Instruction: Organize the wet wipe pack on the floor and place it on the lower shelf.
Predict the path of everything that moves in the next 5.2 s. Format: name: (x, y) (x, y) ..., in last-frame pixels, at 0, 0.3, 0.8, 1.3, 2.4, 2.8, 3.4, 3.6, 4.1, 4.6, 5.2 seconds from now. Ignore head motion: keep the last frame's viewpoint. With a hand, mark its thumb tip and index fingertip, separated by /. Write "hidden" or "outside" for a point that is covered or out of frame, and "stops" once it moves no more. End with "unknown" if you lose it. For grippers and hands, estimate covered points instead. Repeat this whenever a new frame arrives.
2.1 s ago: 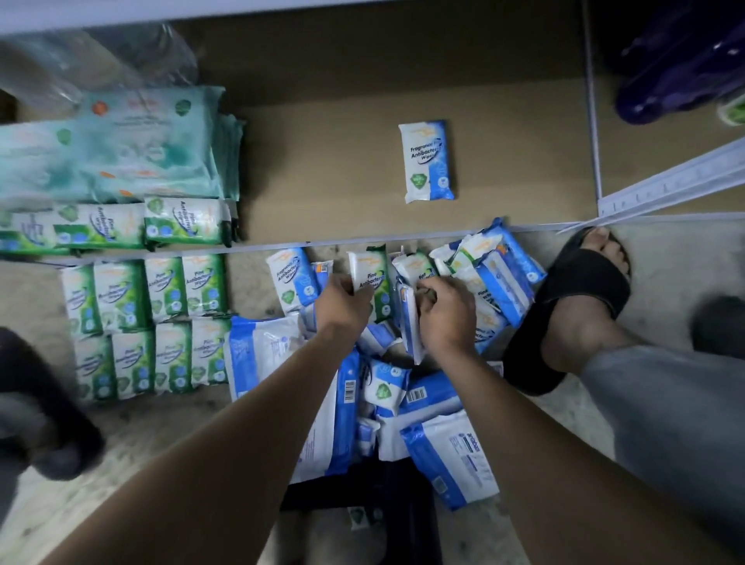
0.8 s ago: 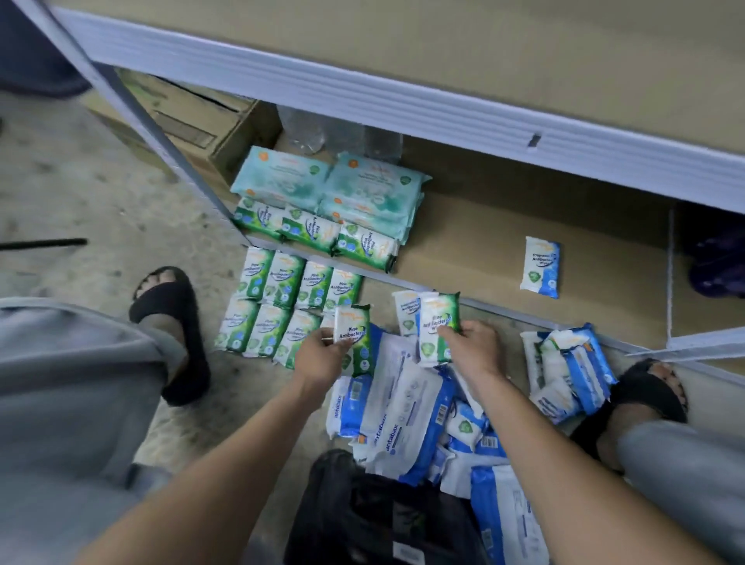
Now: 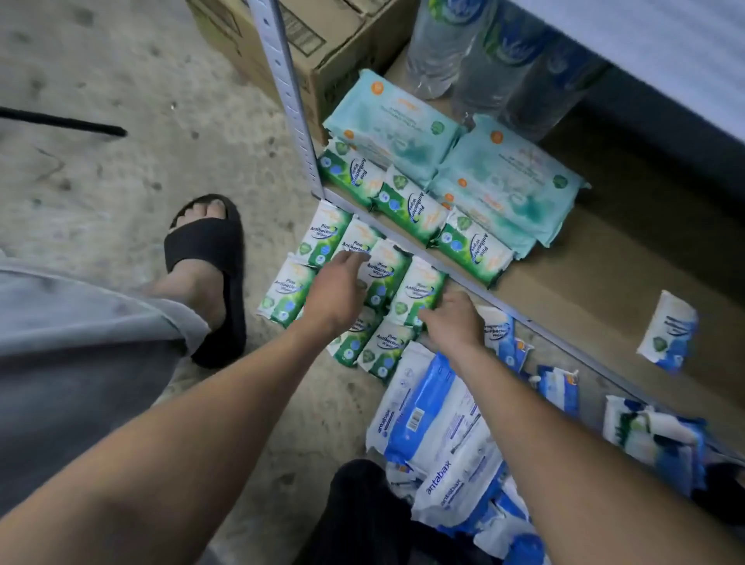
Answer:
small green wipe pack: hidden hidden hidden hidden hidden hidden hidden (675, 501) (675, 501) (664, 497) (647, 443)
small blue and white wipe pack: hidden hidden hidden hidden (647, 510) (630, 505) (590, 434) (574, 411) (563, 401) stops
small blue and white wipe pack: (676, 476) (676, 476) (676, 476) (676, 476) (671, 459) (630, 454) (626, 473) (575, 486) (582, 485) stops
small blue and white wipe pack: hidden hidden hidden hidden (698, 453) (698, 453) (698, 453) (698, 453) (689, 451) (676, 457) (682, 442)
left hand: (360, 288)/(364, 258) (361, 294)/(375, 265) (370, 296)/(380, 271) (465, 365)/(456, 325) (629, 472)/(607, 446) (631, 496)/(616, 473) (598, 436)/(575, 427) (569, 422)/(552, 407) (631, 475)/(615, 446) (636, 479)/(615, 454) (614, 416)/(596, 399)
right hand: (417, 311)/(435, 301) (419, 338)/(424, 296) (421, 322)/(424, 295) (512, 384)/(519, 349) (685, 494)/(705, 474) (659, 479)/(678, 462) (664, 497)/(660, 500) (615, 509)/(620, 525) (698, 485)/(707, 474) (694, 488)/(703, 486) (642, 450)/(657, 433)

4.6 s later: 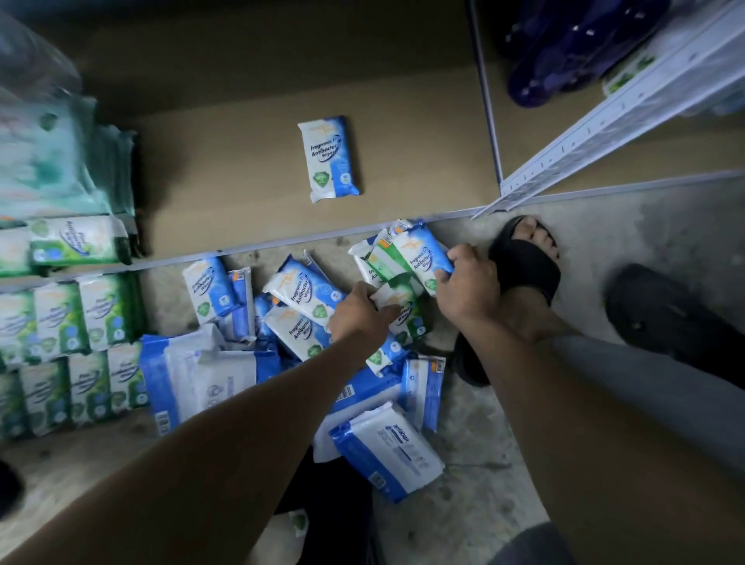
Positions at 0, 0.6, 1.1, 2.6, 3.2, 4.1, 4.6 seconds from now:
small green wipe pack: (402, 306) (306, 291) (248, 311) outside outside outside outside
small green wipe pack: (388, 259) (381, 261) (362, 280) (89, 423) (44, 406) (40, 400) (32, 402)
small blue and white wipe pack: (424, 255) (421, 239) stops
left hand: (399, 302)/(378, 295) (305, 281)/(289, 277) (253, 299)/(244, 309) outside outside outside (21, 437)/(14, 404)
right hand: (442, 271)/(451, 262) (383, 277)/(391, 251) (364, 276)/(374, 260) (31, 459)/(74, 419) (17, 422)/(30, 396) (38, 413)/(48, 387) (73, 427)/(82, 393)

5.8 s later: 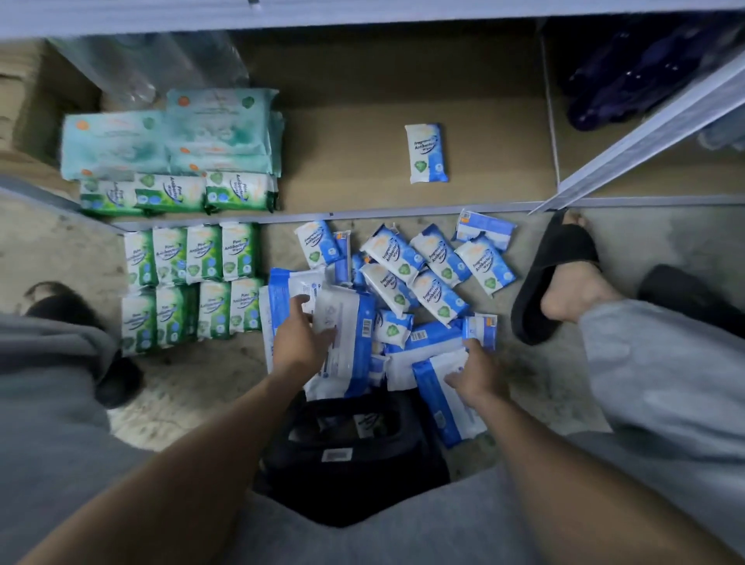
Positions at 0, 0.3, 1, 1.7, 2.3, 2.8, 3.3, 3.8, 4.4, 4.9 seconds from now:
large blue Antabax wipe pack: (342, 338) (340, 342) (352, 340) (355, 282) stops
large blue Antabax wipe pack: (452, 396) (449, 399) (461, 291) (468, 262) stops
large blue Antabax wipe pack: (293, 297) (293, 297) (293, 297) (293, 297) (301, 308) (300, 312) (309, 317) (340, 240) stops
large blue Antabax wipe pack: (424, 351) (424, 351) (424, 351) (424, 351) (425, 358) (427, 363) (446, 342) (416, 267) stops
left hand: (332, 327)/(308, 299) (331, 328)/(313, 310) (342, 314)/(337, 319) (338, 299)/(323, 286) (307, 321)/(283, 307) (313, 322)/(278, 319) (310, 314)/(288, 315) (329, 300)/(326, 290) (327, 350)/(306, 325) (310, 345)/(295, 314)
right hand: (446, 377)/(463, 346) (441, 376)/(455, 363) (483, 273)/(489, 273) (427, 338)/(432, 324) (411, 352)/(417, 320) (416, 355)/(419, 331) (440, 335)/(448, 319) (443, 304)/(446, 301) (364, 368)/(380, 368) (381, 361)/(393, 364)

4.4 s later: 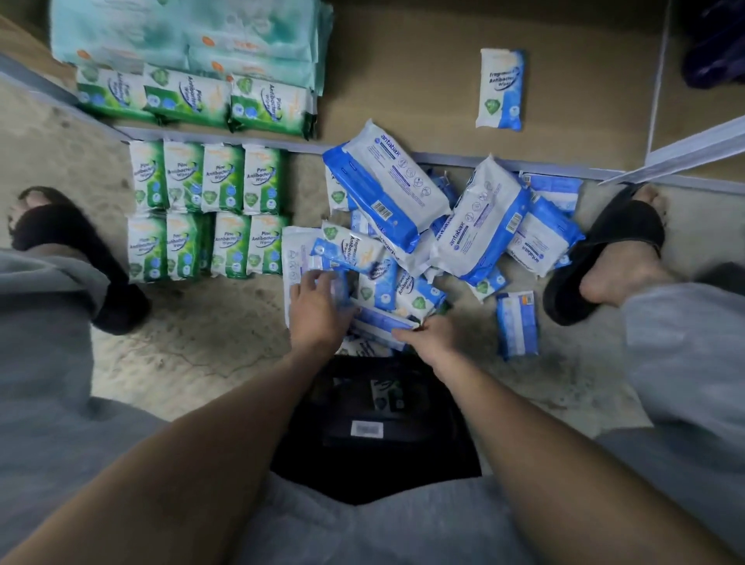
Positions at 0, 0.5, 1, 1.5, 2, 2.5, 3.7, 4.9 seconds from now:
small green wipe pack: hidden hidden (427, 319) (429, 319) (424, 325) (480, 290) (466, 217) (466, 217)
small green wipe pack: (388, 391) (388, 391) (388, 391) (388, 391) (388, 391) (388, 391) (388, 391) (382, 375)
small blue and white wipe pack: (382, 325) (399, 322) (474, 186) stops
small blue and white wipe pack: (363, 346) (363, 346) (363, 346) (376, 343) (361, 307) (330, 274) stops
left hand: (354, 308)/(333, 277) (335, 299)/(322, 263) (365, 327)/(362, 324) (376, 350)/(365, 332) (361, 312)/(353, 302) (333, 278)/(329, 277) (363, 351)/(366, 339) (372, 341)/(371, 325)
right hand: (391, 332)/(407, 333) (413, 329)/(426, 333) (443, 317)/(448, 313) (435, 315)/(447, 304) (439, 315)/(446, 316) (514, 292)/(526, 297) (427, 341)/(429, 340) (383, 344)/(402, 341)

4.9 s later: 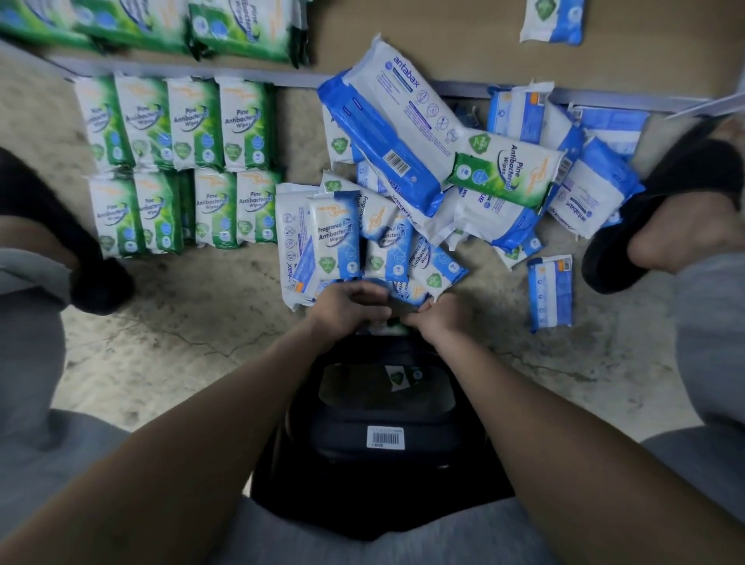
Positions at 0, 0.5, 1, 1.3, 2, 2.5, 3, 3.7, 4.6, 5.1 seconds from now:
small green wipe pack: (504, 168) (504, 168) (504, 168) (504, 168) (495, 174) (457, 175) (356, 135) (243, 217) (239, 211) (239, 211)
small green wipe pack: (398, 355) (391, 328) (400, 318) (411, 284) (387, 228) (326, 222) (196, 206) (189, 217) (200, 198) (208, 208)
left hand: (386, 318)/(384, 299) (368, 308)/(366, 292) (384, 312)/(381, 290) (407, 295)/(400, 275) (382, 201)/(381, 213) (321, 209)/(313, 190) (174, 186)/(180, 174) (188, 220)/(168, 192) (197, 230)/(189, 191) (194, 233)/(189, 179)
right hand: (398, 318)/(420, 315) (406, 313)/(426, 308) (409, 299)/(425, 290) (426, 264)/(448, 243) (502, 179)/(529, 150) (460, 183)/(486, 165) (362, 115)/(377, 118) (237, 223)/(242, 206) (238, 240)/(245, 198) (227, 248)/(245, 202)

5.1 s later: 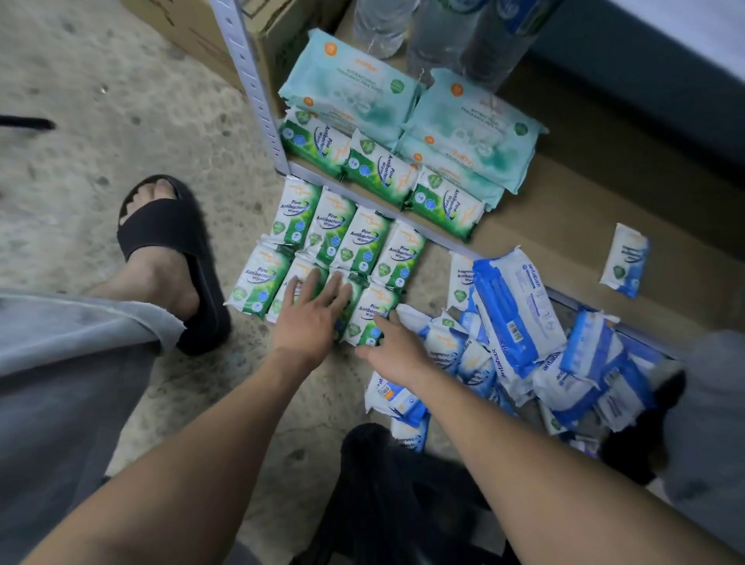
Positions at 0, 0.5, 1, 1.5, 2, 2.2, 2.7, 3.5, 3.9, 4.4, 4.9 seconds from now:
small blue and white wipe pack: (625, 260) (625, 260) (625, 260) (625, 260) (637, 256) (649, 294) (643, 410) hidden hidden (634, 461) (634, 461)
large blue Antabax wipe pack: (519, 312) (519, 312) (519, 312) (519, 308) (507, 307) (514, 308) (560, 310) (589, 312) (553, 320) (539, 331) (534, 331)
large blue Antabax wipe pack: (572, 382) (572, 382) (572, 382) (572, 382) (572, 382) (572, 382) (572, 382) (580, 366) (574, 362) (648, 367) (620, 377)
left hand: (327, 318)/(346, 277) (411, 325)/(415, 285) (531, 369)/(519, 321) (532, 312)/(493, 262) (518, 303)/(487, 260) (521, 303)/(495, 264) (564, 304)/(573, 256) (578, 327)/(583, 303) (537, 337)/(553, 313) (536, 375)/(546, 341) (531, 373)/(527, 319)
right hand: (358, 343)/(376, 309) (473, 359)/(478, 332) (608, 444)/(613, 420) (647, 335)/(657, 312) (621, 271)/(615, 263) (633, 315)/(645, 296) (615, 423)/(625, 410) (603, 382)/(617, 370) (581, 368)/(595, 378) (663, 375)/(683, 372) (613, 409)/(642, 386)

